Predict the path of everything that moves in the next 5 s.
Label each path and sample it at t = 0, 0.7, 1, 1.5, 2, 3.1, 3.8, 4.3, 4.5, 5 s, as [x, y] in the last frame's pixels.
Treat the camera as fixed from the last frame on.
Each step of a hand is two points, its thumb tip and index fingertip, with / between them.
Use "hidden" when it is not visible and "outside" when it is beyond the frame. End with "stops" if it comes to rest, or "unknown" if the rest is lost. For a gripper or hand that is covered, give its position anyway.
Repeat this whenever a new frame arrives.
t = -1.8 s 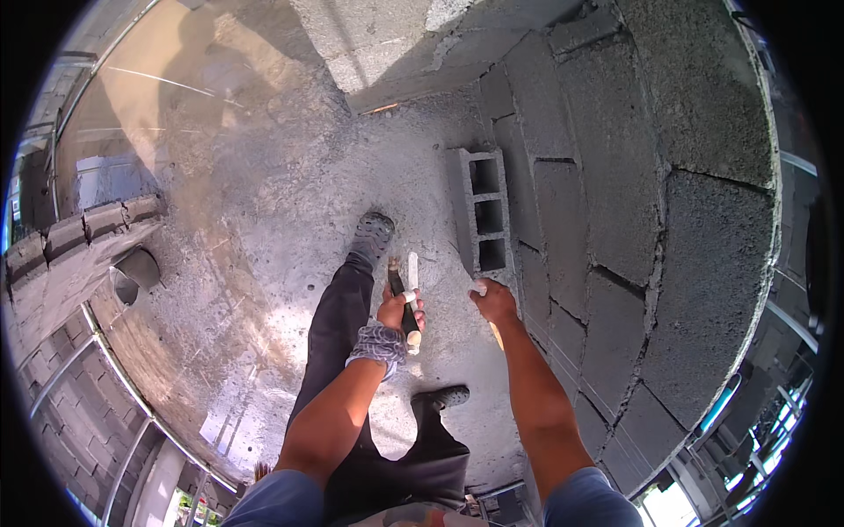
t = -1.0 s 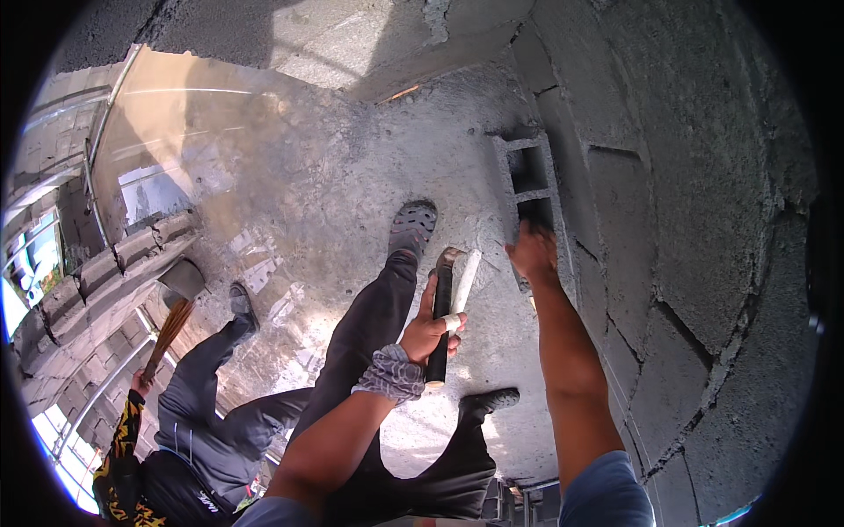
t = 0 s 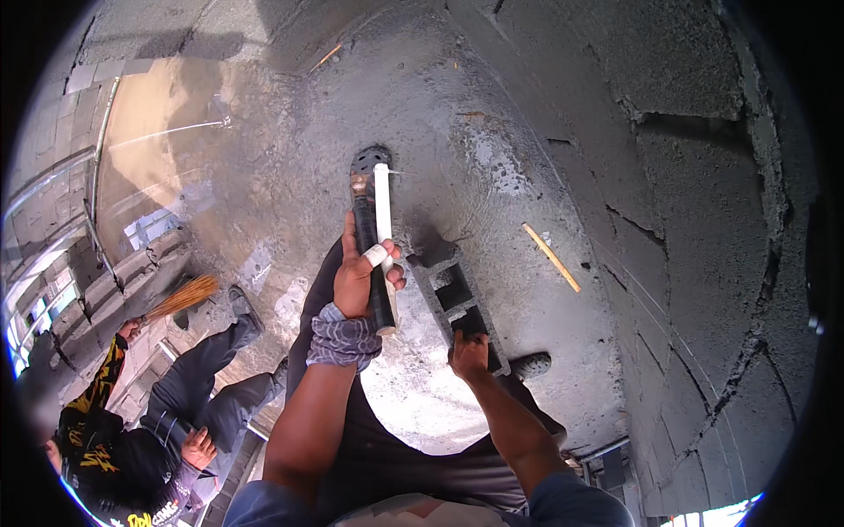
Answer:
hollow concrete block: [459, 311] [419, 354] [430, 348] hidden hidden hidden hidden hidden hidden hidden
claw hammer with black handle: [371, 250] [422, 252] [474, 218] [524, 268] [534, 245] outside [661, 453] [643, 513] [633, 508] [632, 521]
white pipe with nail: [384, 235] [440, 245] [492, 222] [539, 273] [556, 235] [617, 437] [632, 259] [397, 356] [398, 370] [375, 355]
left hand: [378, 250]/[350, 215] [440, 252]/[405, 213] [495, 204]/[492, 201] [541, 267]/[541, 251] [557, 263]/[516, 194] [560, 419]/[601, 413] [604, 278]/[611, 250] [387, 381]/[379, 367] [385, 393]/[378, 378] [365, 375]/[362, 361]
right hand: [454, 349]/[457, 336] [411, 389]/[410, 373] [474, 338]/[476, 341] [498, 258]/[499, 253] [549, 276]/[540, 253] [619, 505]/[630, 504] [614, 439]/[614, 438] [631, 483]/[634, 473] [626, 488]/[628, 479] [617, 494]/[615, 488]

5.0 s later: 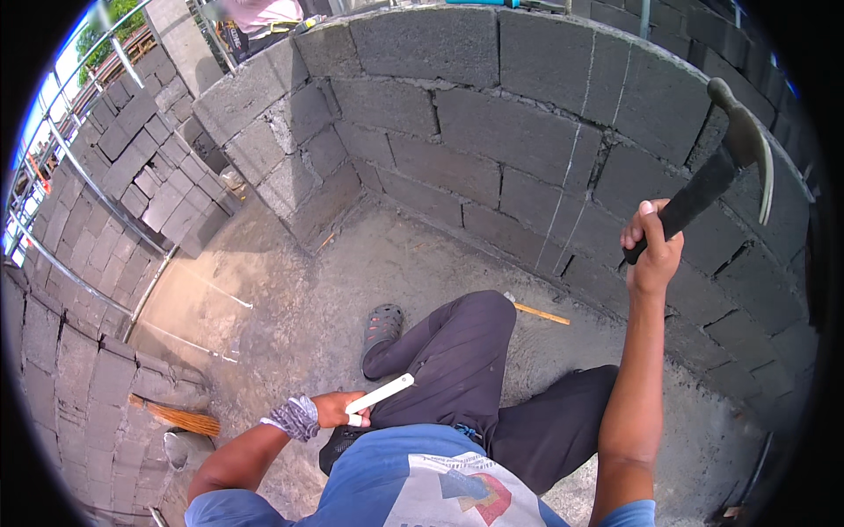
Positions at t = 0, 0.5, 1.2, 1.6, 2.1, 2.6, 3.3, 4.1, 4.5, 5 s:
claw hammer with black handle: [705, 184] [655, 160] [665, 157] [640, 107] [666, 102] [719, 153] [657, 136] [673, 129] [675, 131] [668, 140]
white pipe with nail: [378, 395] [353, 398] [389, 175] [453, 217] [495, 126] [605, 102] [605, 89] [606, 88] [603, 89] [599, 91]
left hand: [371, 424]/[367, 415] [356, 418]/[349, 414] [407, 176]/[404, 155] [475, 215]/[483, 208] [480, 165]/[476, 146] [575, 123]/[572, 110] [580, 114]/[577, 100] [583, 114]/[579, 102] [581, 117]/[575, 104] [576, 118]/[571, 105]
right hand: [644, 204]/[646, 216] [604, 192]/[605, 209] [612, 176]/[618, 196] [610, 145]/[614, 160] [626, 127]/[628, 139] [666, 149]/[657, 163] [648, 166]/[619, 186] [667, 156]/[636, 176] [665, 162]/[628, 174] [644, 173]/[622, 175]

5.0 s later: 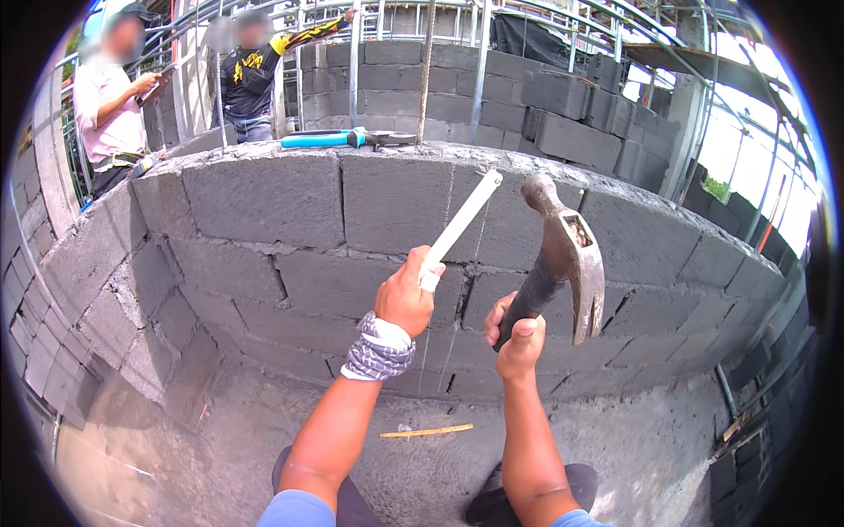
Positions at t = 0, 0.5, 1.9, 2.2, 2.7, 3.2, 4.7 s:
claw hammer with black handle: [546, 274] [508, 249] [541, 280] [508, 246] [546, 260] [522, 236] [522, 239]
right hand: [532, 330]/[498, 319] [508, 289]/[487, 310] [523, 330]/[498, 320] [506, 285]/[484, 303] [533, 308]/[500, 305] [521, 273]/[494, 297] [522, 276]/[497, 303]

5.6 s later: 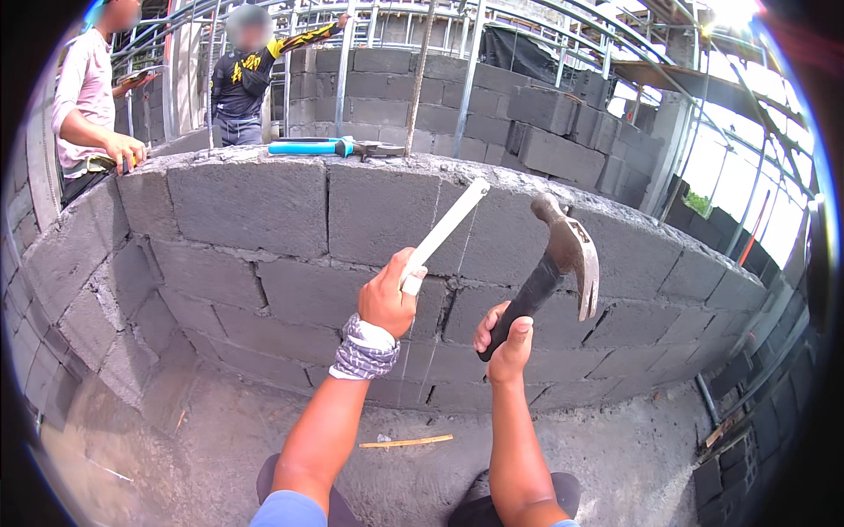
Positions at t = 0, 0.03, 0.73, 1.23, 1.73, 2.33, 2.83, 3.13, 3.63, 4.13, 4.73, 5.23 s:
claw hammer with black handle: [545, 277] [545, 278] [545, 285] [536, 238] [477, 216] [549, 212] [566, 216] [570, 218] [567, 214] [554, 203] [507, 193] [515, 199]
white pipe with nail: [442, 231] [441, 230] [445, 235] [402, 215] [363, 187] [398, 190] [409, 210] [404, 209] [400, 207] [409, 211] [409, 213] [416, 218]
left hand: [416, 266]/[409, 247] [418, 269]/[411, 249] [418, 270]/[412, 250] [383, 259]/[377, 240] [359, 237]/[361, 221] [379, 236]/[373, 223] [383, 256]/[387, 260] [383, 257]/[388, 262] [373, 260]/[383, 254] [380, 257]/[382, 257] [382, 258]/[382, 256] [394, 260]/[389, 251]
right hand: [531, 322]/[491, 323] [530, 324]/[492, 324] [536, 329]/[494, 331] [534, 276]/[502, 297] [479, 242]/[461, 267] [517, 242]/[511, 253] [532, 244]/[527, 254] [537, 245]/[529, 257] [536, 252]/[532, 261] [527, 261]/[537, 245] [519, 258]/[542, 215] [513, 265]/[538, 224]

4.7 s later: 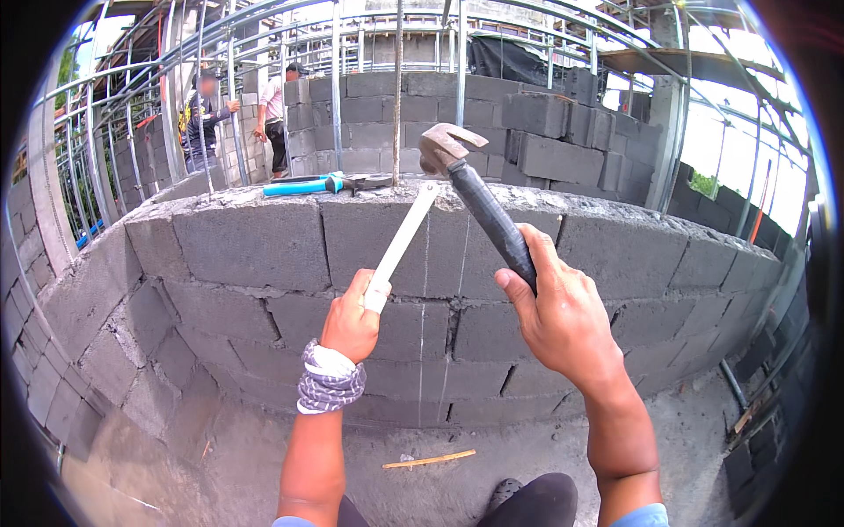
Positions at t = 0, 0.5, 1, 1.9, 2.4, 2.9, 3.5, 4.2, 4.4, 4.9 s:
claw hammer with black handle: [488, 215] [498, 219] [547, 229] [529, 305] [541, 308] [522, 281] [508, 286] [521, 283] [509, 276] [504, 272]
white pipe with nail: [402, 241] [411, 245] [430, 244] [445, 267] stops
left hand: [380, 288]/[381, 285] [393, 288]/[388, 279] [411, 288]/[410, 282] [421, 303]/[414, 284] stops
right hand: [506, 279]/[526, 232] [502, 286]/[524, 241] [517, 284]/[539, 255] [490, 344]/[513, 326] [483, 342]/[507, 328] [486, 331]/[508, 313] [481, 332]/[501, 319] [486, 326]/[506, 311] [485, 321]/[500, 314] [482, 319]/[496, 312]

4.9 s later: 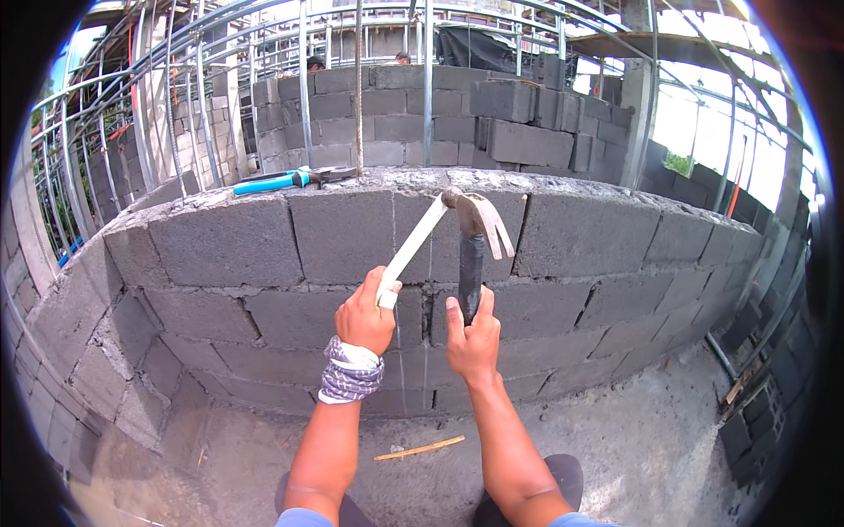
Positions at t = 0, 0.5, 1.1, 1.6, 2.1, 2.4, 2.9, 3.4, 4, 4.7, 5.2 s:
claw hammer with black handle: [472, 253] [480, 261] [507, 265] [489, 293] [457, 269] [477, 286] [457, 272] [439, 267] [469, 296] [451, 276] [459, 271]
white pipe with nail: [411, 246] [412, 245] [389, 255] [394, 250] [398, 252] [397, 250] [393, 249] [389, 245] [397, 256] stops
left hand: [392, 285]/[383, 269] [390, 285]/[381, 266] [367, 298]/[361, 279] [377, 288]/[369, 268] [385, 287]/[376, 269] [382, 287]/[374, 267] [380, 289]/[372, 271] [377, 283]/[366, 264] [382, 295]/[372, 274] stops
right hand: [454, 301]/[468, 293] [454, 300]/[472, 293] [467, 302]/[477, 290] [472, 340]/[458, 303] [442, 307]/[446, 304] [460, 332]/[453, 313] [443, 307]/[443, 301] [437, 295]/[442, 310] [459, 326]/[444, 321] [449, 313]/[443, 320] [460, 303]/[450, 315]

